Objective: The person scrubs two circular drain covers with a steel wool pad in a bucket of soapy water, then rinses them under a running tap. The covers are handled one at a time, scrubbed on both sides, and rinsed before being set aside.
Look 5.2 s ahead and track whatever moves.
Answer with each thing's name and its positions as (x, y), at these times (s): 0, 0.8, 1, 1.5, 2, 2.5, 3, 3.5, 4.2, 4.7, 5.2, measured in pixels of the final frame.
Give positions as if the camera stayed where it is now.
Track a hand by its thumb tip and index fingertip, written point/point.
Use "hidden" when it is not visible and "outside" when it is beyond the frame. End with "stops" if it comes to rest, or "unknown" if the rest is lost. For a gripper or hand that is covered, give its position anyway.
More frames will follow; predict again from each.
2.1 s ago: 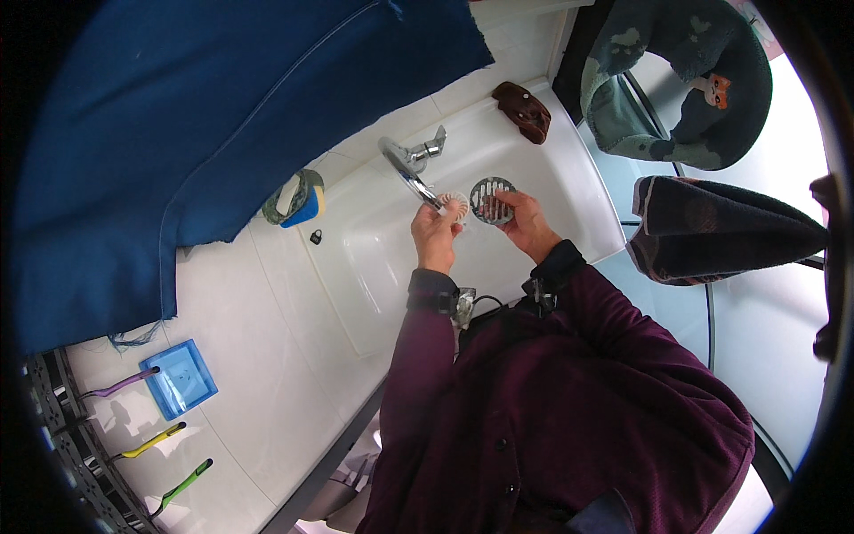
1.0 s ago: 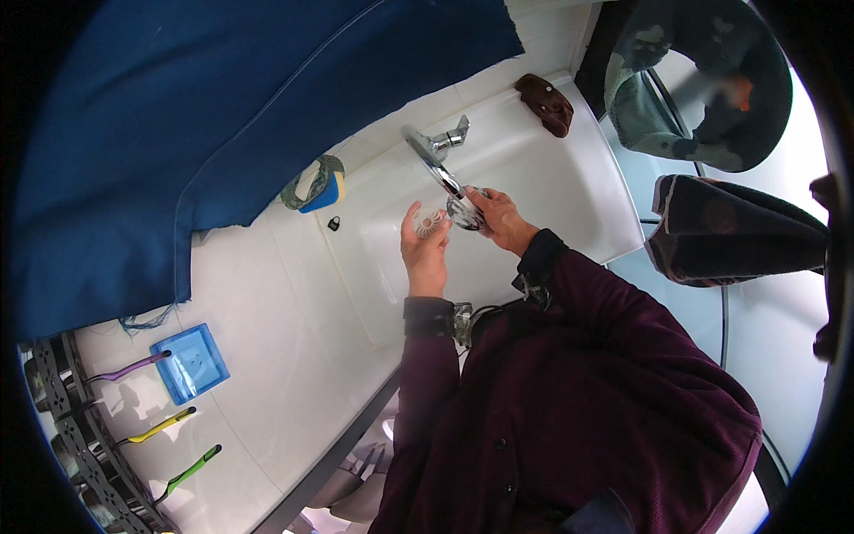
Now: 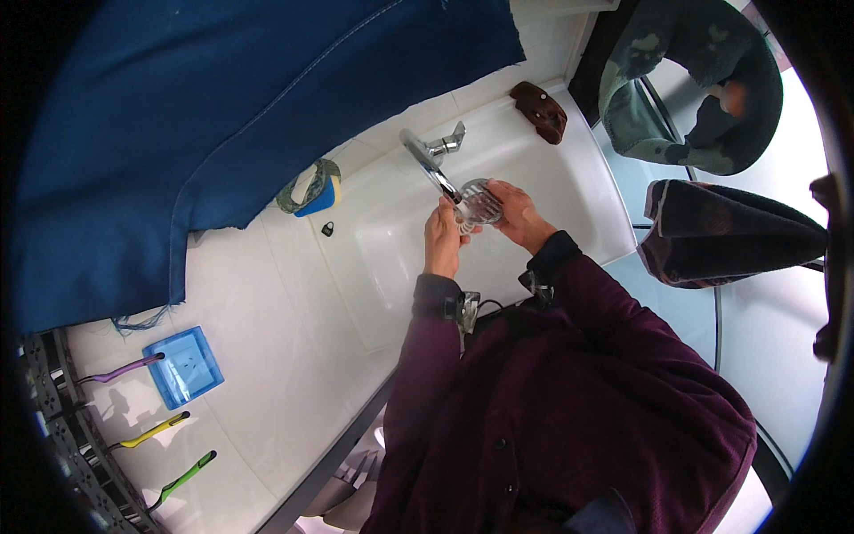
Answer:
round slotted metal drain cover: (480, 202) (492, 206) (479, 211) (462, 224) (459, 206) (480, 193) (476, 201) (454, 215) (451, 209) (457, 206) (464, 206)
small white plastic drain strainer: (463, 219) (461, 209) (445, 222) (446, 251) (455, 250) (475, 238) (460, 241) (446, 253) (462, 245) (464, 242) (465, 239)
left hand: (454, 200)/(463, 203) (451, 196)/(453, 189) (448, 217)/(443, 204) (442, 220)/(443, 218) (453, 219)/(447, 213) (480, 207)/(473, 200) (459, 210)/(464, 212) (436, 218)/(443, 223) (461, 213)/(449, 215) (472, 220)/(431, 193) (452, 207)/(450, 207)
right hand: (487, 188)/(477, 187) (496, 195)/(492, 189) (477, 205)/(475, 198) (455, 199)/(453, 205) (465, 208)/(463, 209) (489, 183)/(486, 195) (490, 186)/(482, 202) (455, 201)/(448, 199) (464, 177)/(441, 193) (480, 168)/(443, 178) (459, 194)/(458, 192)

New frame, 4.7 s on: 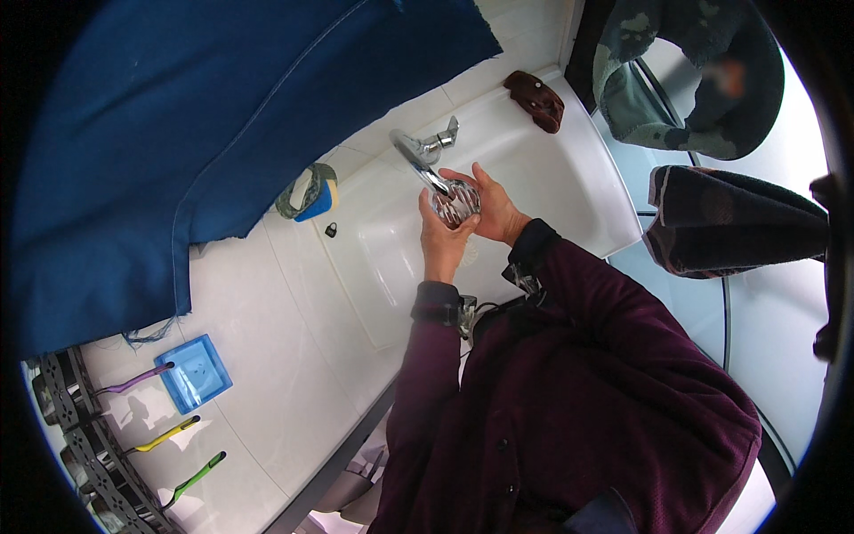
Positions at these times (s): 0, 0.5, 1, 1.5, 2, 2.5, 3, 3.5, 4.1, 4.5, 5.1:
round slotted metal drain cover: (455, 202) (463, 201) (478, 197) (469, 189) (466, 197) (474, 202) (468, 207) (464, 211) (466, 218) (455, 221) (485, 199)
small white plastic drain strainer: (464, 237) (465, 234) (468, 224) (458, 211) (458, 200) (462, 197) hidden hidden (459, 252) (453, 255) (473, 204)
left hand: (472, 214)/(429, 190) (451, 203)/(449, 202) (456, 184)/(465, 198) (451, 202)/(448, 195) (459, 196)/(451, 182) (467, 194)/(458, 181) (453, 205)/(463, 202) (436, 210)/(443, 205) (449, 228)/(459, 237) (450, 240)/(454, 239) (469, 192)/(473, 190)
right hand: (476, 163)/(440, 174) (457, 190)/(457, 187) (496, 178)/(478, 194) (481, 193)/(473, 193) (474, 194)/(466, 200) (478, 205)/(472, 203) (466, 188)/(465, 197) (465, 191)/(466, 203) (466, 185)/(455, 202) (460, 228)/(445, 214) (513, 164)/(474, 180)

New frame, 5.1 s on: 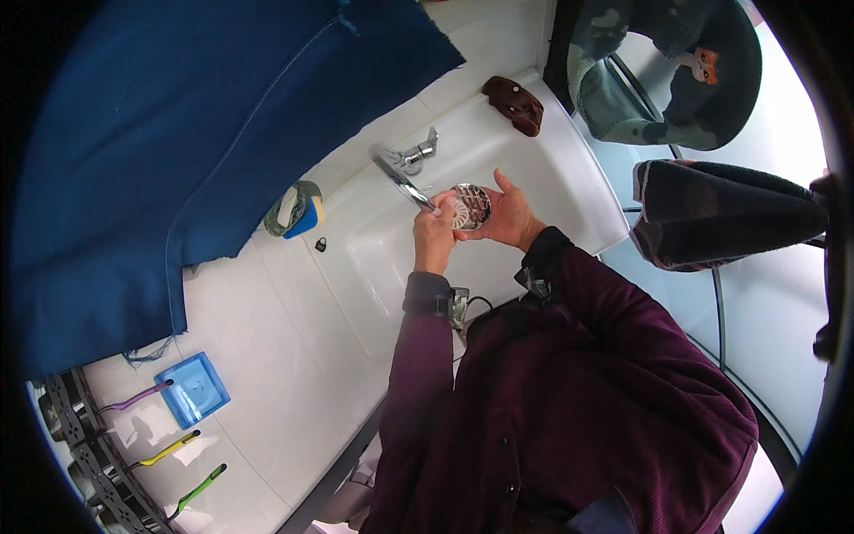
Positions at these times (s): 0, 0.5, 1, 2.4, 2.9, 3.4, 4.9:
round slotted metal drain cover: (468, 207) (455, 204) (439, 229) (435, 222) (433, 222) (441, 224) (436, 229)
small white plastic drain strainer: (456, 212) (436, 222) (416, 249) (423, 257) (422, 257) (425, 256) (428, 265)
left hand: (451, 201)/(456, 198) (442, 211)/(436, 202) (415, 230)/(408, 228) (421, 234)/(414, 230) (420, 235)/(413, 229) (425, 237)/(418, 230) (427, 242)/(422, 234)
right hand: (495, 170)/(457, 189) (474, 188)/(452, 194) (450, 230)/(438, 216) (454, 207)/(448, 208) (455, 203)/(447, 205) (457, 204)/(449, 207) (450, 210)/(447, 211)

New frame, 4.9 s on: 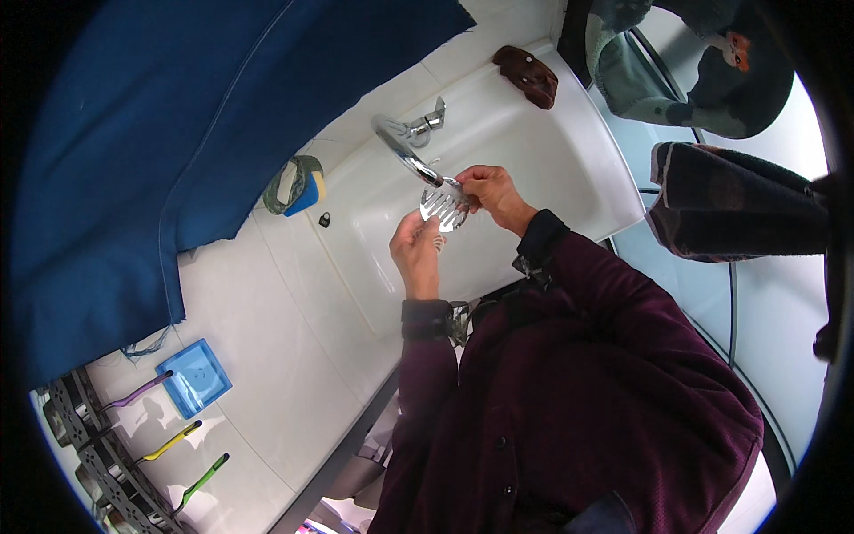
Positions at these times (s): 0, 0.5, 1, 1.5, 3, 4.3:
round slotted metal drain cover: (444, 204) (452, 198) (465, 196) (479, 183) (430, 206) (468, 180)
small white plastic drain strainer: (435, 242) (439, 232) (446, 215) (456, 206) (429, 240) (456, 202)
left hand: (434, 218)/(429, 209) (436, 204)/(434, 198) (441, 187)/(445, 194) (450, 183)/(452, 169) (418, 213)/(410, 205) (442, 172)/(448, 177)
right hand: (459, 184)/(456, 185) (469, 181)/(465, 181) (471, 174)/(471, 184) (494, 154)/(476, 171) (451, 188)/(443, 189) (480, 153)/(475, 169)

